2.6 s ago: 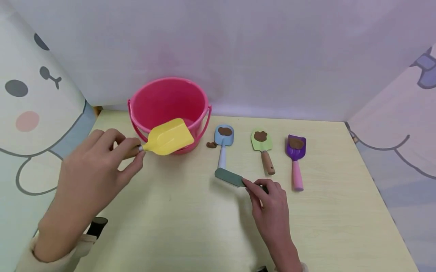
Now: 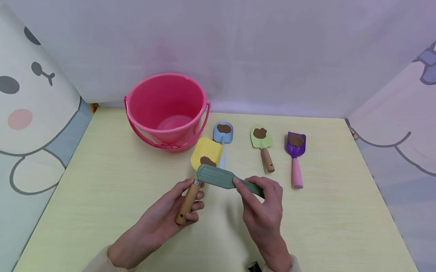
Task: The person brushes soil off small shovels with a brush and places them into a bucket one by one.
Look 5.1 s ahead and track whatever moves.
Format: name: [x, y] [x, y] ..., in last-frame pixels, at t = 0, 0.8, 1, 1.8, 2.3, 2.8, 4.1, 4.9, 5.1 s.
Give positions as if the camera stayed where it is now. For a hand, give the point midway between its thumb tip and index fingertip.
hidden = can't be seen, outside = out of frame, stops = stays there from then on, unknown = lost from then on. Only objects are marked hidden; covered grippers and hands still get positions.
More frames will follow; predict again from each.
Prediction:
yellow shovel with wooden handle: [197, 180] [202, 184] [202, 184] [201, 185] stops
dark green brush: [232, 181] [234, 176] [235, 174] [229, 180] [232, 174] [235, 171] [234, 178] [231, 175] [233, 174]
left hand: [197, 183] [201, 190] [202, 190] [201, 190] [203, 191] stops
right hand: [239, 188] [241, 182] [242, 181] [236, 187] [240, 181] [242, 178] [240, 186] [237, 182] [239, 180]

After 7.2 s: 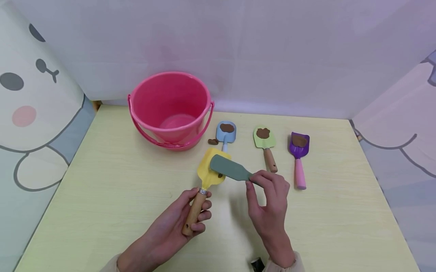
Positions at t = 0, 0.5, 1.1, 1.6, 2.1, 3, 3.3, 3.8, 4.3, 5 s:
dark green brush: [242, 173] [244, 168] [246, 173] [242, 176] [246, 171] [242, 177] [246, 172] [250, 169] [246, 173] [252, 167]
right hand: [250, 183] [252, 177] [255, 181] [250, 187] [253, 182] [248, 184] [251, 181] [256, 177] [252, 182] [259, 177]

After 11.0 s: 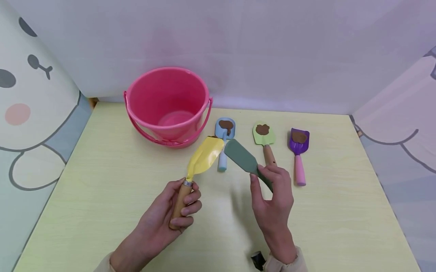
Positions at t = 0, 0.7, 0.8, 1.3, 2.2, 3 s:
yellow shovel with wooden handle: [191, 177] [190, 177] [191, 177] [165, 146] [146, 94] [164, 107]
left hand: [187, 185] [188, 185] [187, 185] [161, 154] [133, 103] [151, 114]

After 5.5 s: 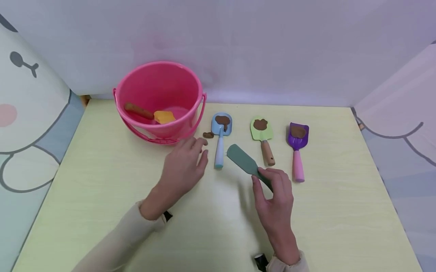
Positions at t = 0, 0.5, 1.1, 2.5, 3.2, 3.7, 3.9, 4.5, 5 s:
dark green brush: [252, 167] [253, 168] [253, 167] [254, 169] [246, 172] [248, 170] [249, 170] [243, 173] [248, 169]
light blue shovel: [221, 138] [221, 138] [219, 137] [217, 152] [215, 166] [212, 172] [211, 176] stops
left hand: [207, 153] [221, 154] [218, 151] [211, 163] [208, 179] [205, 186] [203, 188] stops
right hand: [258, 175] [259, 175] [258, 176] [261, 177] [252, 182] [254, 179] [256, 179] [250, 182] [255, 179]

